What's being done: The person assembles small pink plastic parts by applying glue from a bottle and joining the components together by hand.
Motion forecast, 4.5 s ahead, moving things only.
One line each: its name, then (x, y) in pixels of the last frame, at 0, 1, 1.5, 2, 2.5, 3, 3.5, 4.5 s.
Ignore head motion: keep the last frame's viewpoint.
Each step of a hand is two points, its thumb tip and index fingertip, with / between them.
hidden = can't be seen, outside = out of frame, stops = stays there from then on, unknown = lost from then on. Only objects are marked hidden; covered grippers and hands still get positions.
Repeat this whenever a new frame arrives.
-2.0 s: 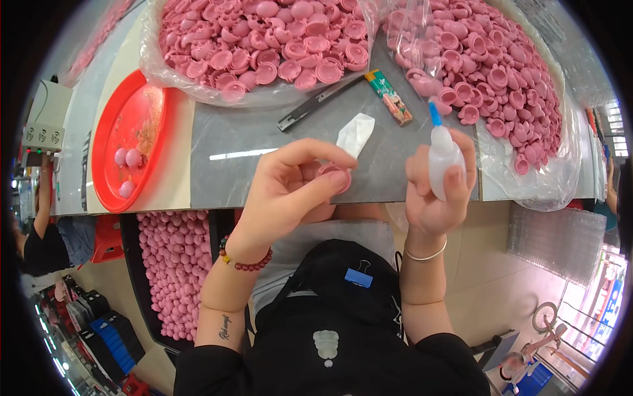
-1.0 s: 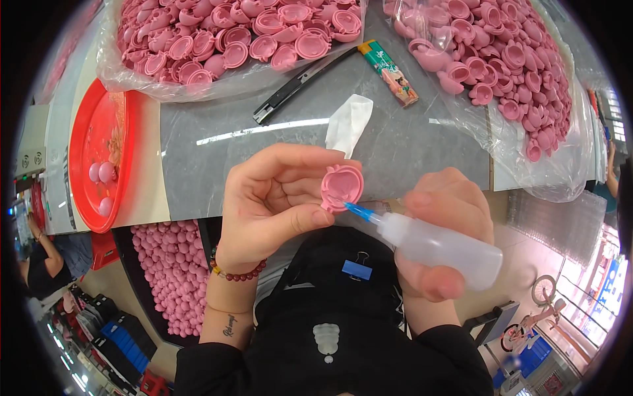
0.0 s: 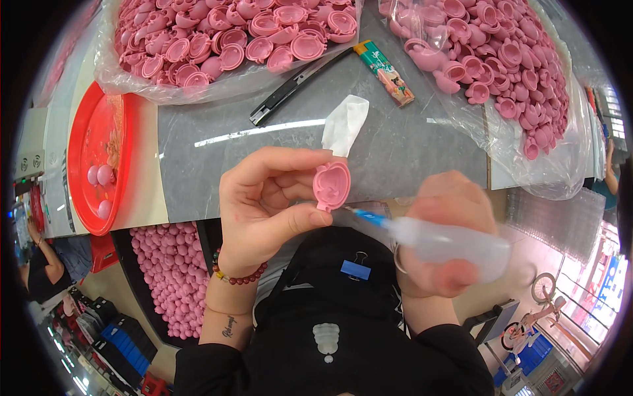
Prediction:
glue bottle with blue nozzle: (447, 245) (383, 94) stops
white tissue: (344, 125) (344, 125) (344, 125) (344, 125) (344, 125) (344, 125) (344, 125) (327, 235)
pink rimmed half shell: (331, 185) (313, 176) (323, 171) (342, 177) (346, 181) (324, 166) (309, 170) (297, 191)
pink domed shell with ears: hidden (542, 152) (423, 159) (372, 188) (360, 182) (326, 167) (311, 170) (300, 191)
left hand: (327, 218)/(321, 155) (300, 202)/(300, 135) (313, 200)/(308, 134) (337, 203)/(331, 148) (345, 206)/(344, 155) (337, 185)/(326, 142) (322, 194)/(311, 141) (294, 229)/(308, 157)
right hand: (468, 289)/(426, 195) (530, 144)/(538, 147) (446, 141)/(442, 134) (373, 207)/(389, 156) (353, 207)/(366, 159) (407, 186)/(426, 148) (370, 165)/(370, 129) (355, 227)/(343, 220)

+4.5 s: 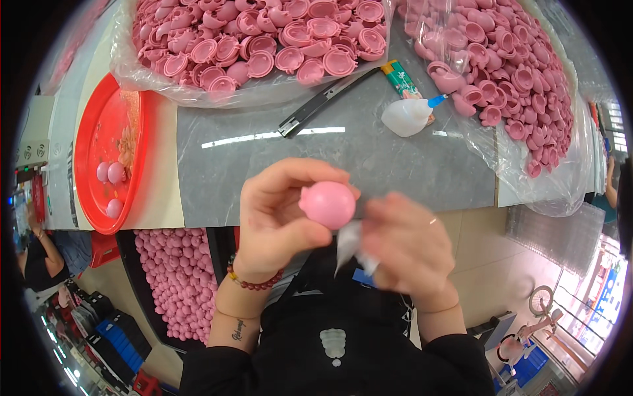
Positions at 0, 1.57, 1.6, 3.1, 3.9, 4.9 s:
glue bottle with blue nozzle: (408, 116) (450, 137) (456, 145) (422, 221) (470, 187) (468, 259)
white tissue: (353, 247) (390, 158) stops
pink rimmed half shell: (327, 205) (128, 145) stops
pink domed shell with ears: (329, 205) (128, 145) stops
pink rimmed half shell: hidden hidden hidden (370, 193) (363, 204) (367, 198)
left hand: (327, 243)/(337, 173) (246, 109)/(240, 76) (245, 110)/(237, 79) (372, 210)/(357, 185) (361, 230)/(362, 169) (356, 226)/(363, 166)
right hand: (375, 240)/(367, 233) (428, 143)/(442, 122) (437, 148)/(446, 127) (404, 244)/(396, 200) (478, 193)/(454, 143) (459, 337)/(443, 219)

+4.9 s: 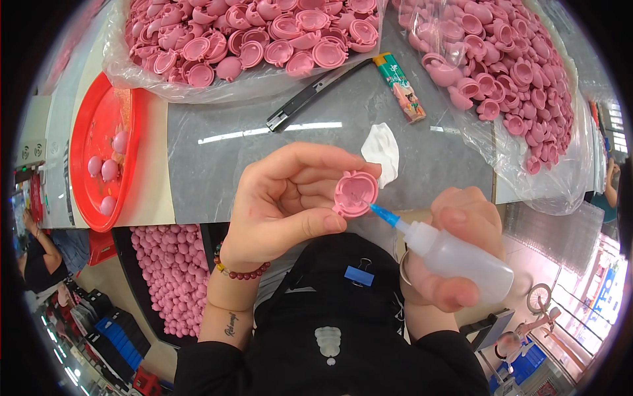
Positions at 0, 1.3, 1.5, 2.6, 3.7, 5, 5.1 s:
glue bottle with blue nozzle: (458, 260) (442, 121) (389, 98) (369, 98) (369, 98) (456, 135) (464, 154)
pink rimmed half shell: (355, 193) (338, 191) (337, 193) (326, 183) (353, 193) (288, 186) (289, 184)
pink domed shell with ears: hidden hidden hidden (412, 171) (368, 195) (289, 187) (290, 185)
left hand: (343, 223)/(351, 160) (337, 228)/(336, 155) (330, 227)/(329, 149) (319, 225)/(319, 146) (350, 222)/(351, 164) (221, 200)/(305, 162) (229, 204)/(305, 164)
right hand: (448, 341)/(434, 215) (459, 143)/(474, 107) (390, 121)/(407, 76) (440, 148)/(434, 143) (362, 219)/(382, 173) (430, 135)/(440, 116) (463, 155)/(460, 132)

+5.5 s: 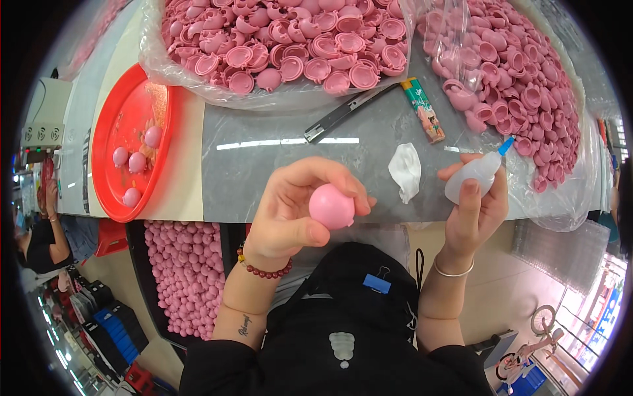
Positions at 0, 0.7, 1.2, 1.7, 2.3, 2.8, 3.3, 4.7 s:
glue bottle with blue nozzle: (474, 177) (476, 182) (487, 204) (435, 218) (498, 236) (461, 255) (463, 251) (404, 119)
pink rimmed half shell: (331, 206) (208, 156) (156, 136) stops
pink domed shell with ears: (332, 207) (209, 157) (156, 136) stops
pink rimmed half shell: hidden hidden (373, 162) (381, 211) (384, 202) (385, 206) hidden (375, 200)
left hand: (325, 249)/(345, 187) (202, 111)/(191, 86) (356, 179)/(358, 152) (379, 228)/(376, 165) (376, 225)/(376, 171) (376, 233)/(378, 181) unknown
right hand: (476, 179)/(468, 155) (472, 183)/(467, 159) (483, 218)/(466, 178) (456, 243)/(413, 196) (497, 294)/(489, 206) (450, 313)/(439, 223) (453, 306)/(444, 214) (423, 135)/(441, 99)

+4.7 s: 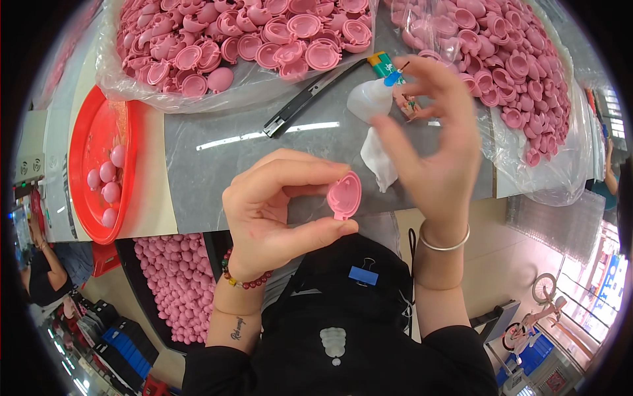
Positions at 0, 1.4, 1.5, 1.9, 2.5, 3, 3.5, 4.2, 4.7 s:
pink rimmed half shell: (344, 195) (335, 186) (337, 186) (340, 183) (347, 198) (350, 196) (343, 202) (352, 212) (347, 231)
pink domed shell with ears: hidden (432, 158) (426, 155) (426, 155) (365, 197) (365, 195) (353, 200) (354, 211) (348, 228)
left hand: (348, 224)/(338, 168) (335, 226)/(315, 149) (335, 223)/(315, 148) (341, 220)/(324, 147) (350, 227)/(342, 169) (354, 227)/(347, 171) (347, 229)/(343, 170) (346, 244)/(341, 173) (347, 254)/(340, 206)
right hand: (395, 115)/(412, 71) (446, 146)/(437, 140) (449, 141)/(443, 133) (437, 172)/(439, 146) (378, 212)/(378, 180) (369, 215)/(381, 177) (342, 196)/(356, 178) (341, 243)/(351, 173) (359, 255)/(362, 205)

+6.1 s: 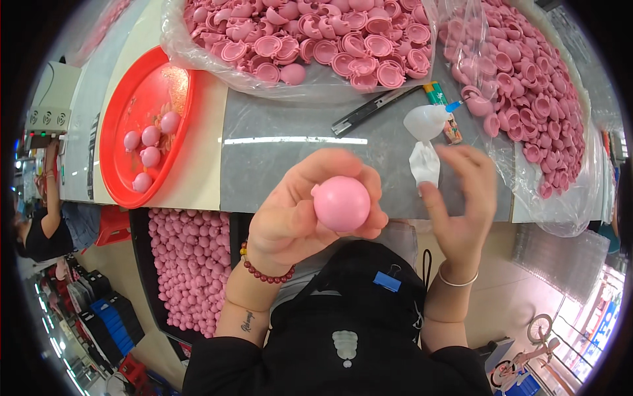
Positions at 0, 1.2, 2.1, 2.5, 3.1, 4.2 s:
glue bottle with blue nozzle: (427, 121) (501, 207) (491, 211) (464, 206) (493, 191) (485, 232)
pink rimmed half shell: (341, 204) (173, 120) stops
pink domed shell with ears: (342, 204) (173, 120) stops
pink rimmed half shell: hidden hidden (343, 109) (420, 209) (397, 193) (400, 195)
left hand: (264, 188)/(351, 159) (330, 112)/(318, 82) (334, 118)/(347, 100) (407, 226)/(404, 210) (389, 220)/(398, 164) (393, 228)/(393, 167)
right hand: (422, 187)/(439, 155) (500, 216)/(490, 185) (493, 219)/(473, 189) (475, 223)/(436, 196) (506, 207)/(480, 157) (491, 318)/(469, 200)

